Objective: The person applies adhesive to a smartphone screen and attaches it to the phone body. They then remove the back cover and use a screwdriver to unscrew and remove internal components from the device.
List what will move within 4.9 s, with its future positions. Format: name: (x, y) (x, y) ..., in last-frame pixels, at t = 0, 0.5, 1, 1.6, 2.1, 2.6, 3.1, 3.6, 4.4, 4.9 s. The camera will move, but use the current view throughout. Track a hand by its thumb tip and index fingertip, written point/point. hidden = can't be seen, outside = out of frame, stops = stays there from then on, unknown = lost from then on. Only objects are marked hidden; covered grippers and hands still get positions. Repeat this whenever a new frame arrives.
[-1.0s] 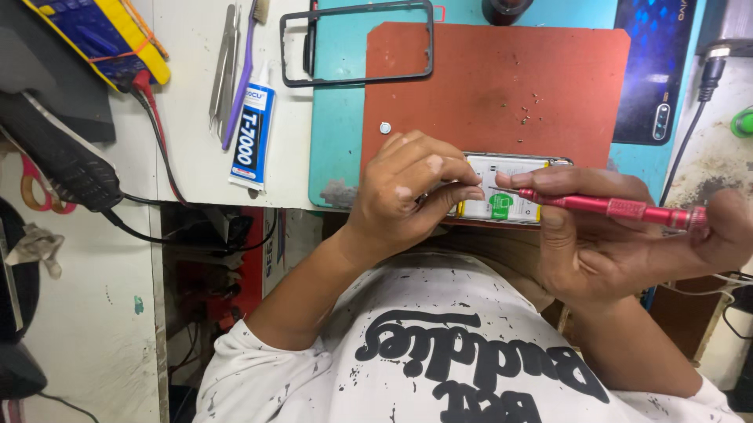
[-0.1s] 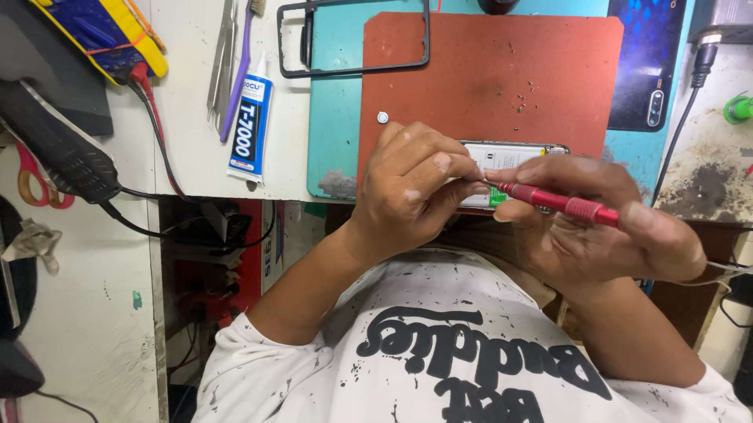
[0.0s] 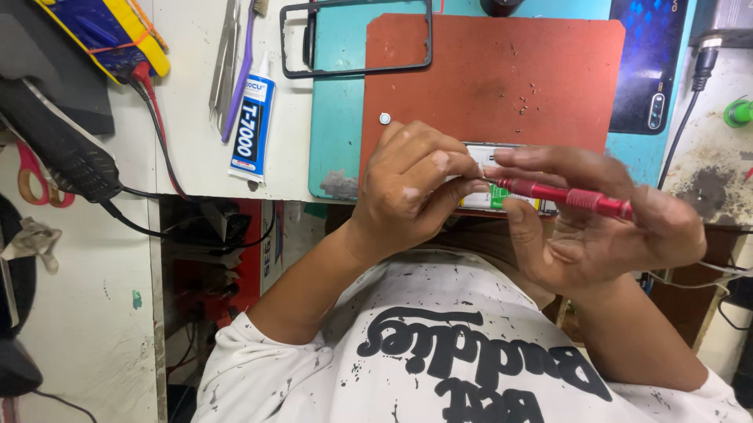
red precision screwdriver: (567, 197) (526, 161) (501, 156) (496, 131) (486, 137) (702, 169) (746, 237) (743, 228) (696, 236) (676, 230)
left hand: (484, 183)/(470, 174) (446, 192)/(442, 154) (442, 199)/(440, 161) (440, 198)/(443, 160) (445, 197)/(446, 164) (457, 121)/(459, 112) (524, 85)/(511, 84) (516, 64)/(510, 52) (581, 201)/(578, 192) (575, 197)/(573, 189)
right hand: (507, 194)/(603, 187) (489, 162)/(565, 147) (476, 160)/(519, 142) (467, 147)/(511, 108) (464, 148)/(492, 112) (611, 173)/outside (686, 238)/outside (682, 231)/outside (626, 211)/outside (601, 211)/(740, 214)

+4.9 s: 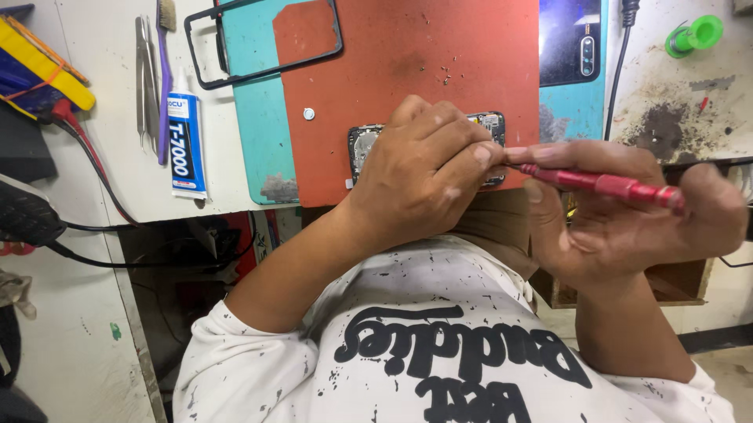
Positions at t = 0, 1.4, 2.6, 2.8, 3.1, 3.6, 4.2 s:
red precision screwdriver: (598, 183) (566, 122) (502, 107) (508, 98) (504, 98) (495, 99) (584, 83)
left hand: (498, 163)/(493, 154) (433, 174)/(467, 119) (435, 180)/(462, 123) (438, 181)/(467, 124) (447, 188)/(469, 144) (446, 200)/(477, 171) (446, 201)/(474, 171)
right hand: (530, 172)/(649, 157) (518, 119)/(636, 107) (469, 117)/(504, 83) (487, 114)/(520, 69) (485, 112)/(518, 68) (468, 113)/(495, 76) (521, 91)/(628, 47)

